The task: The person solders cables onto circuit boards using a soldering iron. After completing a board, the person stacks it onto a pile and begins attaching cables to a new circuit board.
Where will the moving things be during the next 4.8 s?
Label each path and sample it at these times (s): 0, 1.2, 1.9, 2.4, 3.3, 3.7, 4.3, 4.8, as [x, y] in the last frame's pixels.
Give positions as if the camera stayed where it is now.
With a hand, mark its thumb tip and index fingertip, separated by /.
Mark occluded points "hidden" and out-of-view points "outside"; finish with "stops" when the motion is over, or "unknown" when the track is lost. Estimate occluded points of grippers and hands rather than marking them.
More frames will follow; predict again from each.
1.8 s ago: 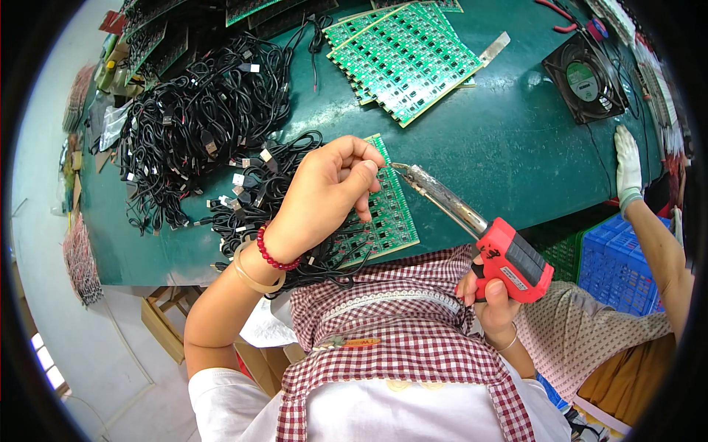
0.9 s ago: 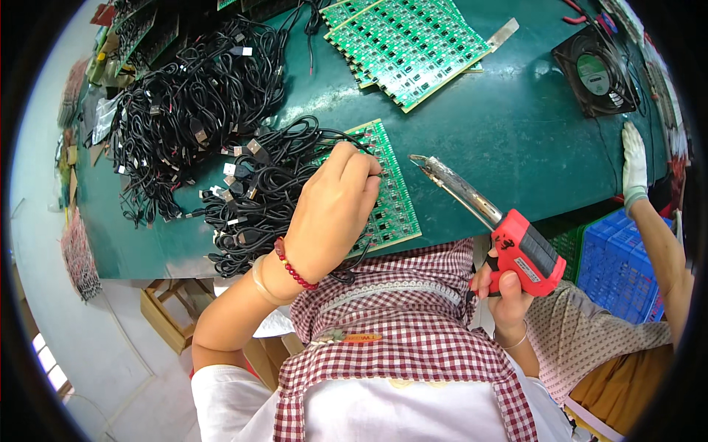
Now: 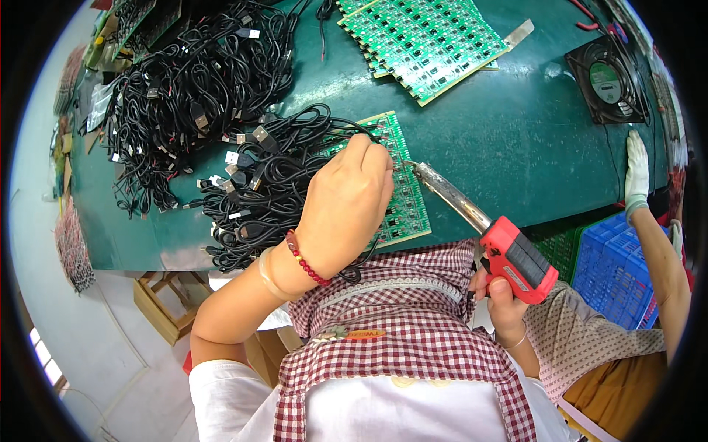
red soldering gun: [499, 238] [495, 251] [542, 243] [552, 235] [547, 235] [530, 234] [493, 243] [506, 245]
black USB cable: [324, 12] [324, 12] [320, 0] outside [354, 150] [393, 179] hidden hidden
left hand: [382, 172]/[382, 169] [384, 176]/[386, 171] [308, 43]/[314, 37] [307, 52]/[312, 47] [375, 156]/[385, 138] [391, 184]/[390, 175] [386, 182]/[382, 182] [386, 181]/[382, 180]
right hand: [488, 283]/[481, 261] [483, 294]/[475, 270] [534, 280]/[521, 251] [544, 274]/[526, 244] [536, 276]/[520, 244] [530, 277]/[512, 247] [487, 287]/[480, 258] [501, 290]/[490, 258]

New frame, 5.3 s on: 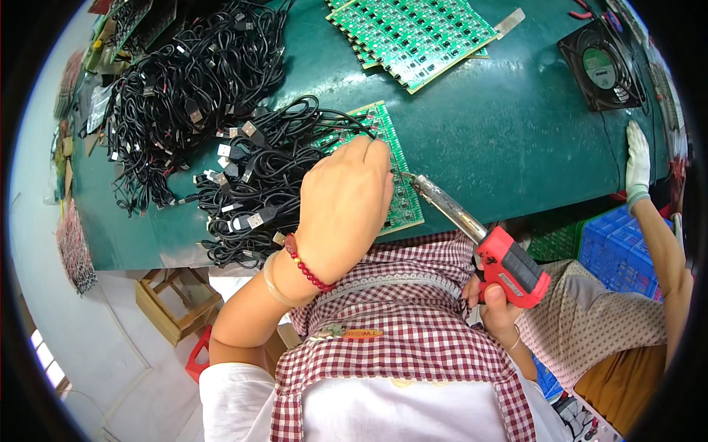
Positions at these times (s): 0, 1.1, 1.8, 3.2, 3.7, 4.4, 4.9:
red soldering gun: [494, 245] [526, 234] [539, 219] [507, 241] [494, 242] [497, 246] [498, 248]
left hand: [382, 175]/[378, 170] [299, 19]/[292, 18] [303, 34]/[314, 26] [377, 184]/[377, 181] [379, 182]/[380, 178] [381, 185]/[379, 186] [378, 188]/[376, 184]
right hand: [487, 291]/[479, 259] [520, 275]/[507, 246] [533, 260]/[516, 230] [501, 285]/[490, 257] [487, 288]/[481, 259] [487, 290]/[480, 268] [488, 291]/[479, 269]

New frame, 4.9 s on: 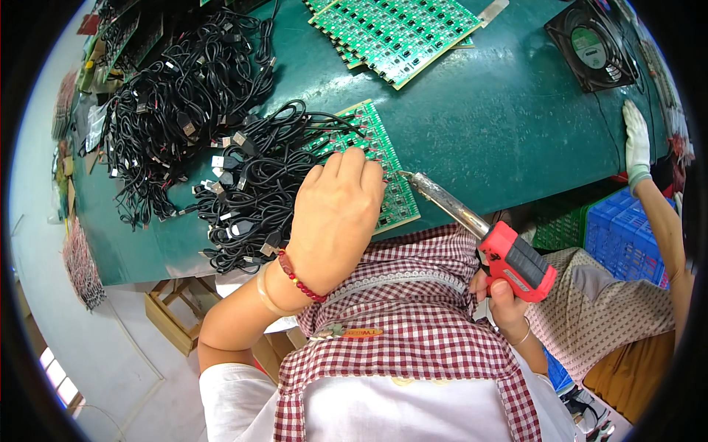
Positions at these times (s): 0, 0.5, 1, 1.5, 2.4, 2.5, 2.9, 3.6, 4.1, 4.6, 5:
red soldering gun: [498, 241] [492, 239] [496, 240] [499, 242] [492, 253] [493, 251] [512, 241] [497, 216] [508, 187] [497, 188] [528, 201]
right hand: [489, 285]/[480, 263] [483, 285]/[474, 270] [489, 285]/[478, 267] [496, 285]/[484, 258] [486, 297]/[476, 263] [487, 295]/[477, 261] [506, 283]/[494, 253] [489, 256]/[486, 246] [506, 229]/[490, 215] [494, 234]/[481, 217] [522, 240]/[506, 219]

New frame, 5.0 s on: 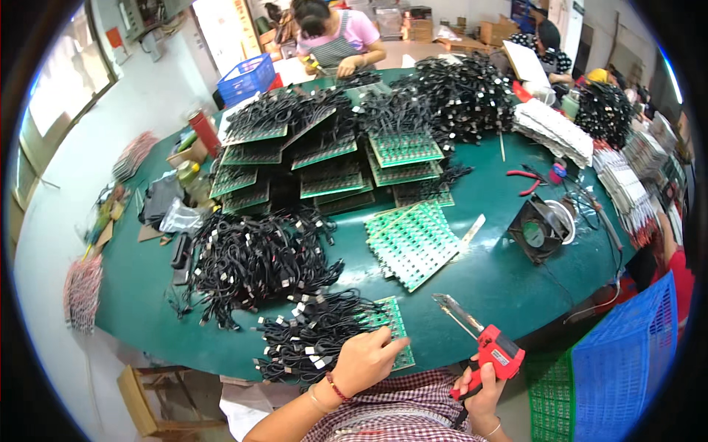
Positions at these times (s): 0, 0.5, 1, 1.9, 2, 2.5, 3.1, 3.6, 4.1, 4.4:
red soldering gun: [489, 340] [498, 333] [479, 370] [476, 378] [476, 380] [469, 388] [478, 379] [495, 360] [504, 344] [504, 340]
black USB cable: hidden hidden hidden hidden hidden hidden hidden hidden [299, 229] [301, 262]
left hand: [392, 352]/[406, 344] [386, 344]/[398, 339] [389, 348]/[391, 346] [391, 346]/[390, 345] [391, 346]/[390, 345] [394, 346]/[393, 344] [393, 346]/[393, 345] [303, 224]/[293, 220] [300, 228]/[310, 206] [313, 260]/[319, 251]
right hand: [487, 363]/[476, 356] [497, 358]/[481, 351] [480, 397]/[471, 384] [473, 403]/[465, 403] [472, 405]/[464, 405] [464, 413]/[455, 414] [476, 404]/[462, 409] [492, 383]/[483, 373] [503, 367]/[493, 359] [502, 362]/[492, 355]

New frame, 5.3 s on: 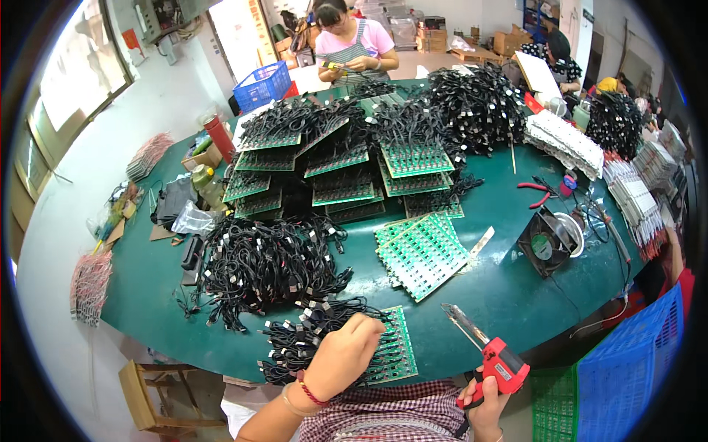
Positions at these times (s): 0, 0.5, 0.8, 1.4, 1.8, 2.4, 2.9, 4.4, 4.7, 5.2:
red soldering gun: [494, 352] [501, 361] [505, 356] [502, 360] [504, 359] [479, 379] [473, 383] [496, 373] [498, 374] [497, 387]
black USB cable: hidden hidden [364, 335] [362, 342] [363, 340] [366, 347] [368, 348] hidden [347, 356] [349, 359]
left hand: [375, 336]/[378, 330] [391, 348]/[396, 344] [386, 330]/[388, 325] [381, 335]/[385, 330] [380, 335]/[382, 332] [382, 338]/[382, 335] [382, 337]/[383, 334] [386, 352]/[403, 348] [394, 360]/[403, 353] [400, 372]/[401, 369]
right hand: [494, 377]/[486, 370] [498, 386]/[490, 378] [501, 382]/[488, 372] [498, 386]/[487, 375] [499, 386]/[487, 375] [477, 407]/[465, 392] [469, 412]/[455, 396] [495, 399]/[480, 388] [497, 400]/[482, 389] [495, 411]/[483, 399]

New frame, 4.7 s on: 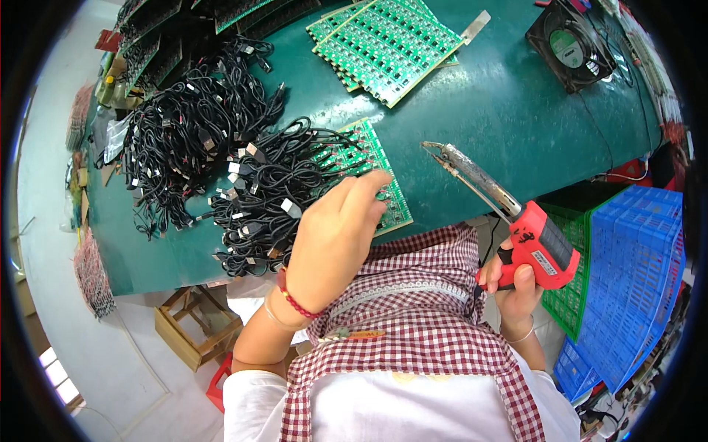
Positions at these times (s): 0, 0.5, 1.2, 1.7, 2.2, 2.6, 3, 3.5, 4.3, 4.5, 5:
red soldering gun: [528, 223] [525, 241] [499, 250] [489, 255] [498, 257] [495, 266] [498, 267] [518, 252] [542, 219] [544, 210] [547, 213]
black USB cable: hidden hidden hidden hidden hidden hidden hidden hidden [211, 56] [197, 92] hidden
left hand: [373, 204]/[384, 193] [388, 218]/[388, 215] [381, 212]/[377, 212] [382, 213]/[377, 211] [381, 211]/[375, 211] [386, 212]/[380, 213] [386, 210]/[380, 211] [384, 215]/[385, 187] [214, 61]/[219, 45] [204, 87]/[215, 72] [228, 188]/[186, 155]
right hand: [528, 268]/[505, 241] [525, 282]/[506, 254] [501, 291]/[489, 266] [482, 298]/[478, 280] [494, 299]/[485, 280] [493, 304]/[481, 288] [490, 306]/[477, 294] [513, 291]/[499, 266] [539, 255]/[523, 236] [543, 250]/[526, 230] [546, 248]/[527, 230]

